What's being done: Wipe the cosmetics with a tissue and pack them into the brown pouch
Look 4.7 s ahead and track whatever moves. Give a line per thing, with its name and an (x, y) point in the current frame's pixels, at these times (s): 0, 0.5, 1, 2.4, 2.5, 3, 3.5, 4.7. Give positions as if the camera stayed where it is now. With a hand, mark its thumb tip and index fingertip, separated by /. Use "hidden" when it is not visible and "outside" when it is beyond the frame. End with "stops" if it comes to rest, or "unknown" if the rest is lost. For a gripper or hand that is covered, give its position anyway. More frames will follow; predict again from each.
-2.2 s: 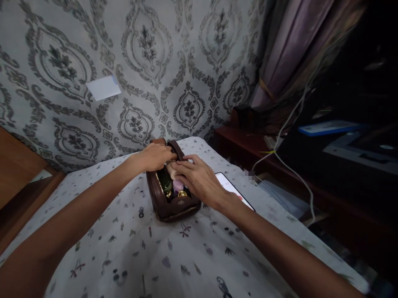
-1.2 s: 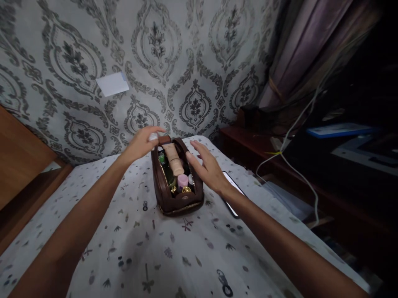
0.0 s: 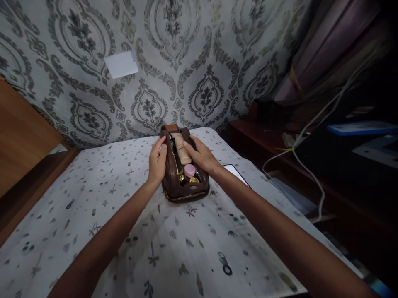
crumpled white tissue: (161, 149) hidden hidden hidden hidden hidden hidden (131, 183)
left hand: (165, 143)/(167, 137) (164, 152)/(167, 143) unknown
right hand: (182, 142)/(186, 135) (192, 158)/(192, 149) (195, 161)/(193, 149) (189, 165)/(193, 151) (189, 165)/(190, 153) (191, 165)/(189, 156) (181, 155)/(188, 151) (188, 161)/(202, 134)

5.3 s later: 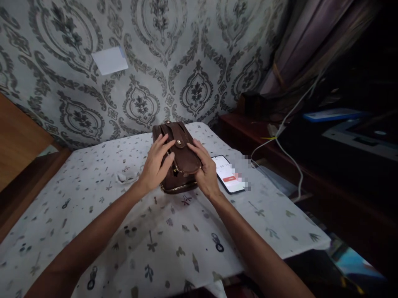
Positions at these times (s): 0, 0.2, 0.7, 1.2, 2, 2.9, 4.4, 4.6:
left hand: (173, 155)/(178, 141) (187, 174)/(182, 147) (187, 174)/(184, 155) (175, 156)/(164, 135) (181, 171)/(164, 142) (183, 170)/(170, 143) (160, 125)/(160, 129) (160, 125)/(160, 126)
right hand: (190, 159)/(185, 144) (192, 161)/(189, 144) (196, 155)/(191, 143) (181, 144)/(183, 133) (175, 153)/(182, 134) (174, 161)/(179, 139) (176, 165)/(173, 147) (167, 166)/(174, 144)

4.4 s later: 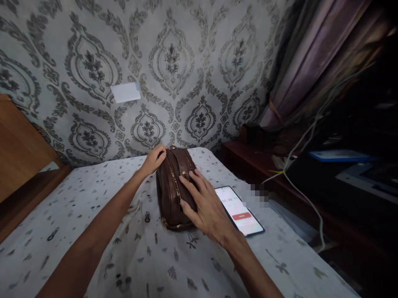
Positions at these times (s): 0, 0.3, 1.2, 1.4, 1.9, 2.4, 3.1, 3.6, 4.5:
left hand: (166, 152)/(166, 156) (166, 152)/(166, 152) (166, 148)/(162, 157) (167, 150)/(162, 155) (166, 155)/(166, 150) (167, 159)/(168, 156) (164, 148)/(169, 149) (170, 144)/(172, 144) (190, 159)/(189, 153)
right hand: (183, 200)/(180, 178) (172, 199)/(180, 174) (169, 197)/(176, 176) stops

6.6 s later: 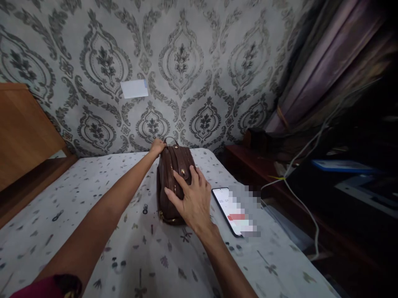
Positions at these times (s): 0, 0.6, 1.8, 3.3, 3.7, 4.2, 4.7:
left hand: (169, 142)/(166, 141) (177, 141)/(175, 143) (181, 139)/(179, 141) (169, 142)/(166, 141) stops
right hand: (168, 188)/(174, 171) (167, 188)/(175, 171) (166, 189)/(174, 172) (163, 166)/(168, 162) (158, 156)/(165, 153) (176, 153)/(177, 151) (179, 171)/(184, 163)

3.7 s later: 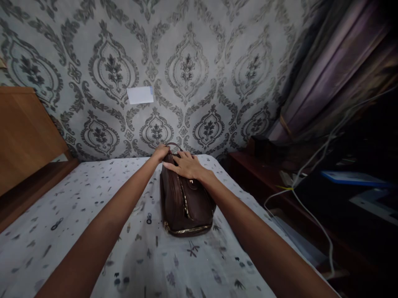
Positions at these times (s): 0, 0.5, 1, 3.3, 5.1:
right hand: (164, 164)/(170, 161) (183, 161)/(183, 159) (186, 180)/(191, 172) (179, 192)/(182, 177) (172, 187)/(177, 171)

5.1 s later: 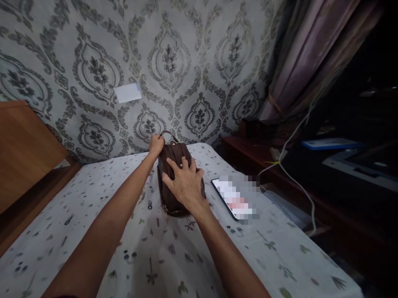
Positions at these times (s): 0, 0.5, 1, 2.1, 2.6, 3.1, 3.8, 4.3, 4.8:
right hand: (165, 173)/(169, 159) (169, 178)/(181, 161) (168, 179)/(179, 162) (170, 180)/(172, 168) (175, 177)/(184, 161) (177, 178)/(185, 165) (177, 178)/(183, 165) (177, 178)/(183, 164) (172, 181)/(174, 168)

